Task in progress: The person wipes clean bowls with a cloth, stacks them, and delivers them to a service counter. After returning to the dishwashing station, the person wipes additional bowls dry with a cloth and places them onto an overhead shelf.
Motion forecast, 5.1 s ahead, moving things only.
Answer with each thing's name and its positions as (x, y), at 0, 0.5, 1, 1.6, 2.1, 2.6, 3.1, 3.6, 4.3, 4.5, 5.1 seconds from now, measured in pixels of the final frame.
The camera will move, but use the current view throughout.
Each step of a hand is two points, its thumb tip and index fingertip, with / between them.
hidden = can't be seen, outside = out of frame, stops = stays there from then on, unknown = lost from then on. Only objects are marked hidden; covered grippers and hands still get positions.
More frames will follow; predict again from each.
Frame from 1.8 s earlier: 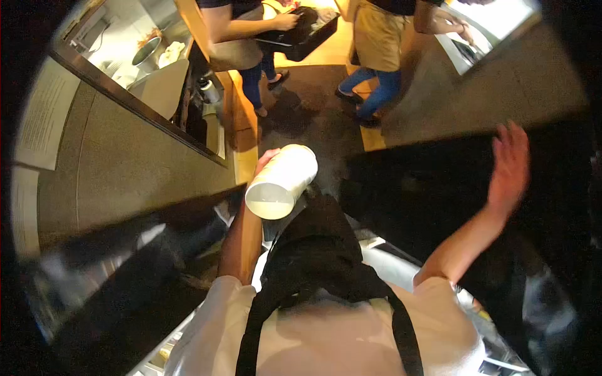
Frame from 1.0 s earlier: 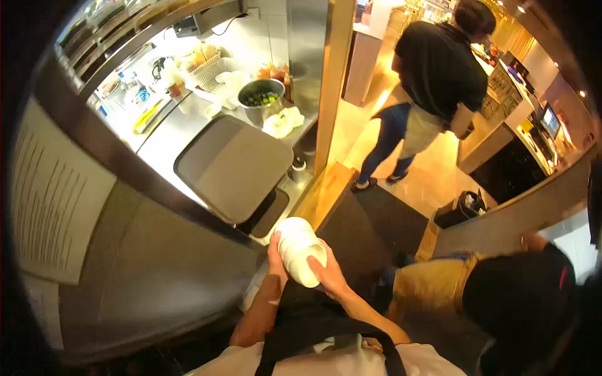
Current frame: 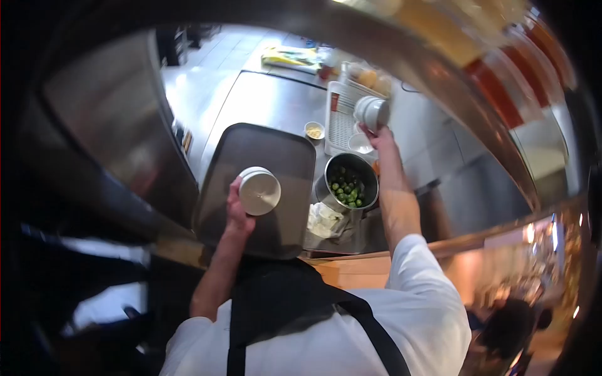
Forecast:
stack of small white sauce dishes: (372, 113) (370, 124) (368, 126) (351, 118) (343, 103) (343, 103) (343, 103) (343, 103) hidden hidden hidden
short stack of white cups: (259, 191) (255, 251) (256, 252) (260, 262) (265, 262) (262, 255) (273, 208) (329, 115) (344, 106) hidden hidden
small white dish: (360, 143) (360, 143) (360, 143) (360, 143) (361, 143) (342, 124) (345, 133) hidden hidden hidden hidden
left hand: (237, 177)/(252, 172) (231, 251)/(241, 239) (232, 257)/(239, 243) (238, 270)/(242, 256) (242, 268)/(248, 255) (238, 261)/(245, 248) (247, 207)/(257, 196) (262, 162)/(270, 156) (183, 289)/(187, 274) (150, 306)/(150, 293) unknown
right hand: (374, 116)/(371, 114) (375, 121)/(372, 121) (373, 123)/(371, 122) (357, 108)/(352, 107) (361, 137)/(361, 136) (347, 128)/(344, 125) (327, 114)/(317, 109) (331, 117)/(328, 115) (350, 110)/(347, 115) (334, 107)/(327, 105) (77, 289)/(77, 288)

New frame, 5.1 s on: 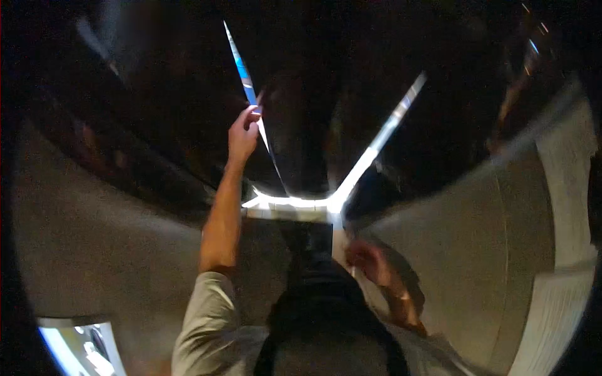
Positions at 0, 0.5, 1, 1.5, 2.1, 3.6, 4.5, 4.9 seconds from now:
black strip curtain: (306, 113) (289, 52) (355, 29) hidden hidden hidden hidden hidden
stack of white bowls: hidden hidden (228, 25) (228, 25) (228, 25) (220, 13) (203, 41) (204, 42)
left hand: (256, 121)/(251, 100) (167, 120)/(148, 112) (202, 80)/(198, 82) (241, 80)/(238, 85) (216, 54)/(214, 57) (216, 8)/(210, 11) (200, 39)/(207, 38) (198, 40)/(206, 38)
right hand: (348, 256)/(345, 250) (299, 56)/(304, 41) (354, 13)/(361, 5) (326, 42)/(324, 43) (234, 22)/(235, 25) (224, 14)/(225, 12) (217, 24)/(218, 25) (224, 17)/(225, 18)

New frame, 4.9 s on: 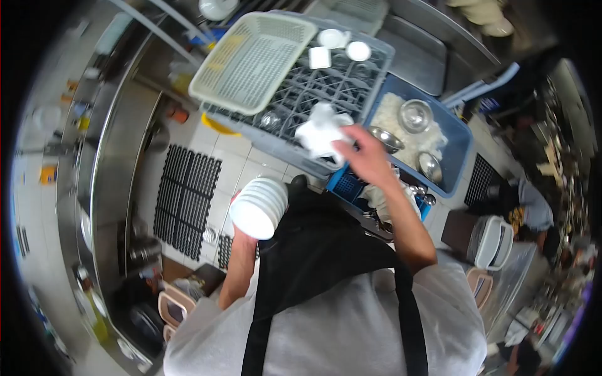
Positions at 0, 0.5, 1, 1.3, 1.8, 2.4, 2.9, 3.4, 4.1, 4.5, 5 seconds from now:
stack of white bowls: (259, 208) (285, 201) (258, 202) (214, 209) (181, 216) (180, 172) (181, 148) (183, 165) (197, 231) (223, 259) (240, 267)
white cloth: (325, 133) (307, 188) (300, 195) (381, 53) (319, 130) (322, 133) (322, 133) (319, 126) (144, 139) (148, 229) (198, 203)
cream perforated plastic basket: (254, 62) (254, 62) (254, 62) (254, 62) (254, 62) (281, 31) (413, 38) (387, 9) hidden hidden hidden
left hand: (241, 188)/(263, 179) (265, 185)/(287, 177) (239, 186)/(259, 177) (198, 196)/(214, 188) (166, 211)/(177, 197) (167, 157)/(183, 147) (171, 144)/(189, 136) (169, 157)/(187, 147) (180, 244)/(178, 230) (206, 272)/(204, 260) (229, 287)/(222, 275)
right hand: (336, 142)/(339, 131) (292, 233)/(289, 217) (320, 162)/(306, 155) (493, 19)/outside (288, 93)/(312, 92) (306, 58)/(309, 60) (445, 56)/(435, 61) (315, 140)/(329, 117) (126, 127)/(137, 122) (124, 213)/(133, 209) (188, 219)/(191, 205)

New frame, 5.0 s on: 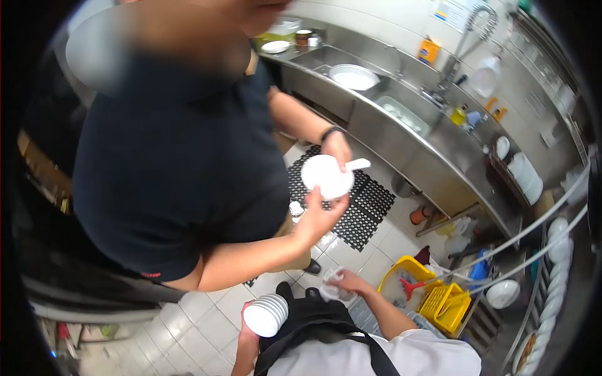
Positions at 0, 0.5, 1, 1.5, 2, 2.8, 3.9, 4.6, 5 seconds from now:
black strip curtain: (103, 287) (103, 287) (103, 287) (66, 177) (67, 148) (77, 114) hidden hidden hidden
stack of white bowls: (265, 315) (213, 313) (166, 276) (134, 242) (115, 215) (77, 211) (69, 162) (64, 165) (57, 167)
white cloth: (337, 286) (234, 264) (136, 226) (95, 196) (74, 177) (96, 101) (116, 133) (72, 149) (63, 155)
left hand: (249, 299)/(263, 295) (197, 303)/(210, 292) unknown
right hand: (328, 280)/(338, 277) (280, 281)/(281, 276) (130, 215)/(120, 206) (86, 176)/(80, 165) (66, 151)/(60, 145) (93, 86)/(95, 81) (113, 127)/(117, 124) (66, 156)/(69, 158) (56, 163)/(57, 166)

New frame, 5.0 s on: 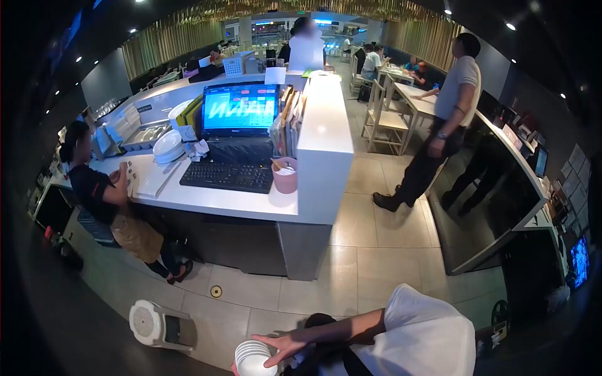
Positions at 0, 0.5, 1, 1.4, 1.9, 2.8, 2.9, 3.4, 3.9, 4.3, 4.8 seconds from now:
stack of white bowls: (256, 360) (173, 280) (121, 279) (100, 262) (80, 245) (68, 202) (68, 197) (71, 174) (92, 151) (104, 143) (110, 137)
white cloth: (318, 326) (204, 284) (138, 263) (123, 236) hidden hidden hidden (72, 185) (87, 171) (94, 170) (101, 164)
left hand: (256, 352)/(237, 342) (167, 289)/(172, 283) (126, 303)/(131, 293) (100, 274)/(103, 264) (80, 257)/(83, 250) (69, 205)/(74, 201) (70, 200)/(73, 196) (73, 176)/(77, 176) (88, 154)/(94, 152) (94, 162)/(99, 160) (94, 160)/(101, 158)
right hand: (269, 363)/(251, 332) (179, 277)/(177, 272) (121, 270)/(124, 275) (117, 219)/(121, 212) (106, 208)/(111, 208) (99, 241)/(102, 243) (88, 223)/(90, 226) (74, 178)/(81, 174) (95, 152)/(96, 157) (106, 144)/(107, 149) (113, 138)/(112, 140)

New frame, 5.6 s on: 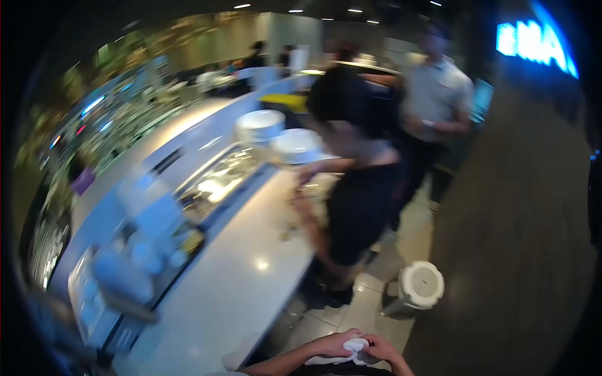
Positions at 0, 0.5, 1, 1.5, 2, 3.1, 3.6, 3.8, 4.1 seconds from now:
white cloth: (346, 352) (402, 297) (409, 229) (430, 196) (439, 171) (448, 131) (461, 126) (475, 125) (485, 134)
left hand: (352, 353)/(360, 329) (389, 300)/(386, 291) (415, 228)/(414, 225) (432, 193)/(430, 193) (438, 160)/(434, 163) (447, 122)/(446, 124) (459, 125)/(458, 127) (476, 124)/(477, 127) (490, 130)/(492, 132)
right hand: (363, 346)/(359, 341) (421, 282)/(416, 280) (489, 264)/(490, 262) (434, 208)/(432, 204) (440, 174)/(436, 176) (448, 137)/(446, 136) (465, 125)/(463, 126) (476, 125)/(476, 128) (486, 138)/(486, 140)

